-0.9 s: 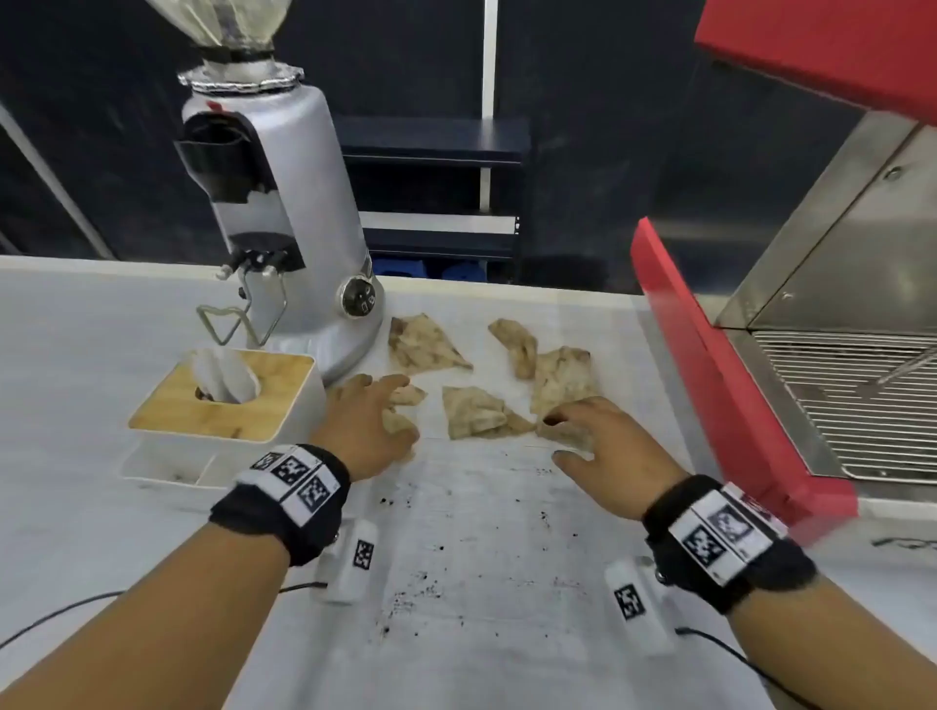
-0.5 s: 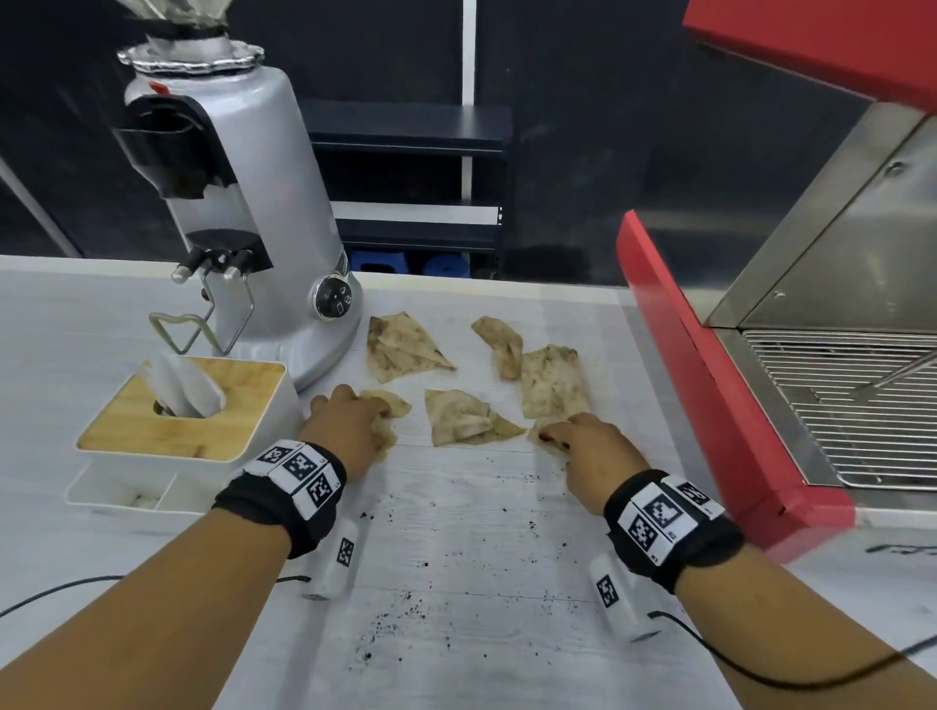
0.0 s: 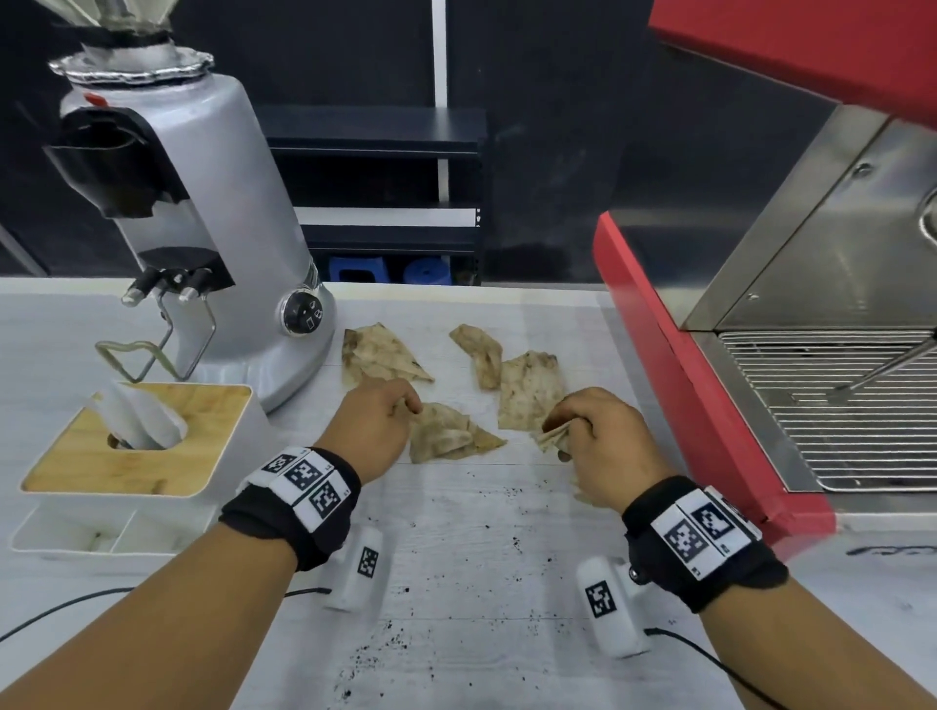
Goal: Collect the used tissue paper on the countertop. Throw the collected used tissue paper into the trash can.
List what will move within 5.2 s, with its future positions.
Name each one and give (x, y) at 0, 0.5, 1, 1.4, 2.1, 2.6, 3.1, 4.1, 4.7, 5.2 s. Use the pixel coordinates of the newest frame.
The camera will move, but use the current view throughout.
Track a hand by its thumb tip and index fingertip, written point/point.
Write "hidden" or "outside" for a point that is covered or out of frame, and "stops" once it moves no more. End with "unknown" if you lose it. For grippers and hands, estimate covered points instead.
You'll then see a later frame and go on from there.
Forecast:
small crumpled brown tissue: (419, 439) (477, 449) (477, 449) (477, 449) (477, 449) (477, 449) (483, 450) outside outside outside
folded stained tissue: (447, 433) (446, 430) (384, 356) hidden hidden hidden hidden hidden hidden hidden
large stained tissue: (529, 389) (532, 380) (515, 381) (549, 390) (548, 403) (547, 413) (685, 630) outside outside outside
triangular stained tissue: (379, 356) (379, 356) (379, 356) (391, 353) (405, 394) hidden hidden hidden hidden hidden
narrow twisted stained tissue: (480, 354) (480, 354) (480, 354) (480, 354) (474, 358) (527, 362) hidden hidden hidden hidden
left hand: (397, 404)/(420, 412) (456, 429)/(449, 427) (397, 362)/(395, 342) (424, 379)/(398, 354) (410, 383)/(411, 367) (481, 452)/(477, 408) (491, 455)/(484, 467) outside outside outside
right hand: (582, 419)/(545, 431) (508, 400)/(545, 388) (499, 407)/(524, 369) (512, 371)/(555, 399) (473, 380)/(459, 328) (497, 352)/(518, 378) (640, 519)/(671, 557) unknown

